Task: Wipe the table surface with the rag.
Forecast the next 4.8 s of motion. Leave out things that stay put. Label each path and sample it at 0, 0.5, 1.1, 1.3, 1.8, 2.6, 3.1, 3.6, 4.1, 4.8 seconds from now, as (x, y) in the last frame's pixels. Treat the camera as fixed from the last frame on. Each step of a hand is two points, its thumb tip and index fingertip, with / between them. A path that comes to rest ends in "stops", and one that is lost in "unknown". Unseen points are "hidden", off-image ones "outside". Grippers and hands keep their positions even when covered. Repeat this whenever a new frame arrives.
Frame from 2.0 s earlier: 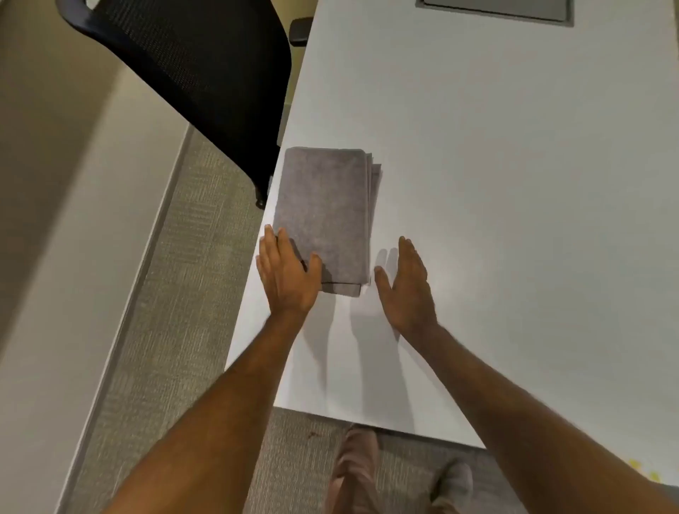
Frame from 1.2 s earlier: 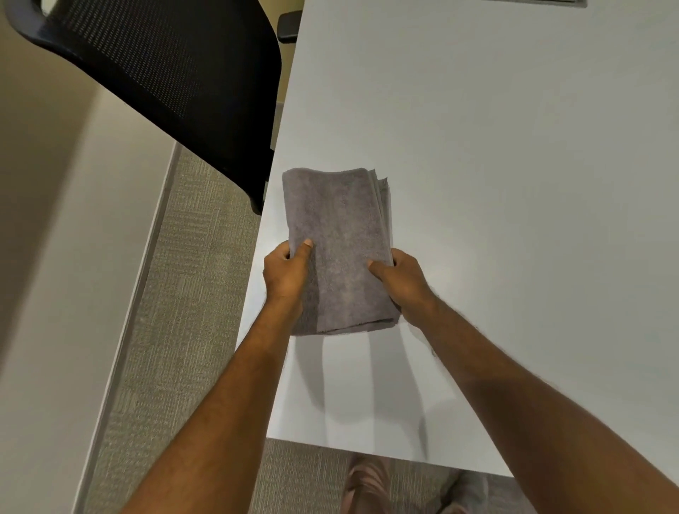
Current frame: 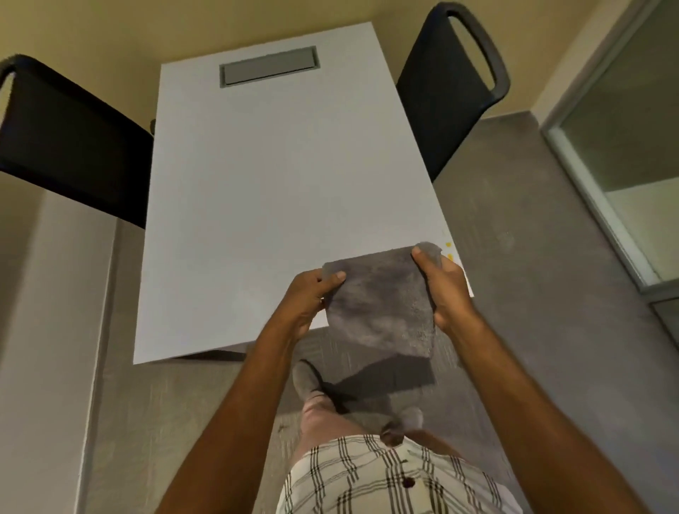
gray rag: (381, 299) (415, 301) (395, 313) (384, 315) (352, 293) (355, 290) (370, 292) (396, 276) (407, 286) (402, 276)
left hand: (343, 270)/(347, 275) (370, 268)/(368, 264) (367, 292)/(354, 284) (355, 295)/(356, 291) (337, 318)/(333, 312) (336, 329)/(328, 337) (338, 282)/(332, 266) stops
right hand: (414, 250)/(410, 253) (443, 301)/(449, 291) (419, 287)/(422, 288) (413, 278)/(408, 280) (370, 287)/(393, 259) (331, 298)/(345, 273) (347, 302)/(355, 279) (373, 280)/(382, 253) (381, 289)/(392, 267) (376, 279)/(382, 255)

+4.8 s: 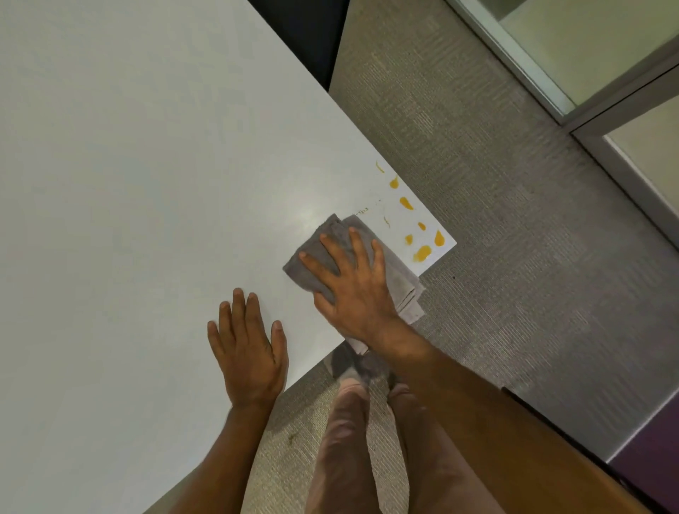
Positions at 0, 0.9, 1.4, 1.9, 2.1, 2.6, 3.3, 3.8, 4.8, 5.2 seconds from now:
gray rag: (354, 271) (360, 238) (401, 245) (403, 180) (439, 225) (363, 207) (368, 222) (395, 205) (431, 222) (400, 197)
left hand: (271, 323)/(245, 299) (290, 300)/(262, 278) (304, 265)/(273, 242) (303, 265)/(273, 241) (303, 265)/(273, 240) (303, 261)/(273, 241) (303, 264)/(273, 242) (327, 220)/(294, 200) (380, 180)/(348, 159) (376, 185)/(347, 159)
right hand: (318, 287)/(309, 248) (325, 249)/(319, 213) (366, 253)/(362, 214) (376, 172)/(384, 138) (408, 214)/(421, 181) (318, 220)/(317, 180) (322, 239)/(323, 198) (349, 224)/(354, 183) (414, 187)/(408, 170) (386, 167)/(383, 148)

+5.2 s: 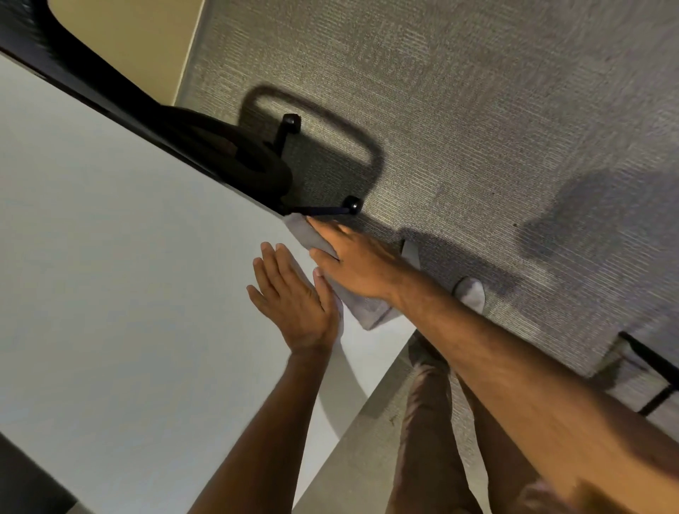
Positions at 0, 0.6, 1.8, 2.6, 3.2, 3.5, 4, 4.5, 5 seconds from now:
gray rag: (346, 269) (326, 256) (371, 283) (408, 345) (370, 407) (413, 316) (355, 423) (406, 336) (320, 444)
left hand: (312, 270)/(274, 250) (309, 272)/(272, 251) (309, 268)/(275, 247) (338, 334)/(310, 297) (334, 334)/(310, 301) (336, 333)/(310, 296) (339, 342)/(311, 295) (297, 365)/(283, 317) (224, 395)/(212, 370)
right hand: (311, 251)/(309, 215) (290, 238)/(291, 204) (330, 268)/(326, 227) (403, 342)/(424, 309) (351, 407)/(390, 386) (402, 312)/(439, 287) (331, 419)/(365, 408) (371, 340)/(379, 307) (294, 466)/(270, 442)

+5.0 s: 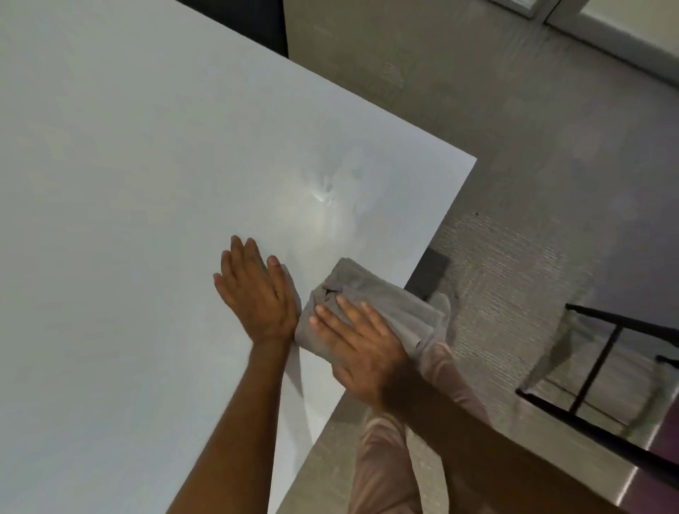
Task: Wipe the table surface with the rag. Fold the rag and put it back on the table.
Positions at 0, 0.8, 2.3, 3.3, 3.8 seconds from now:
gray rag: (370, 316) (341, 203) (257, 317) outside outside
left hand: (266, 261)/(246, 247) (276, 257)/(247, 240) (178, 366)/(201, 318) outside outside
right hand: (337, 352)/(314, 317) (304, 234)/(288, 197) (211, 286)/(198, 278) outside outside

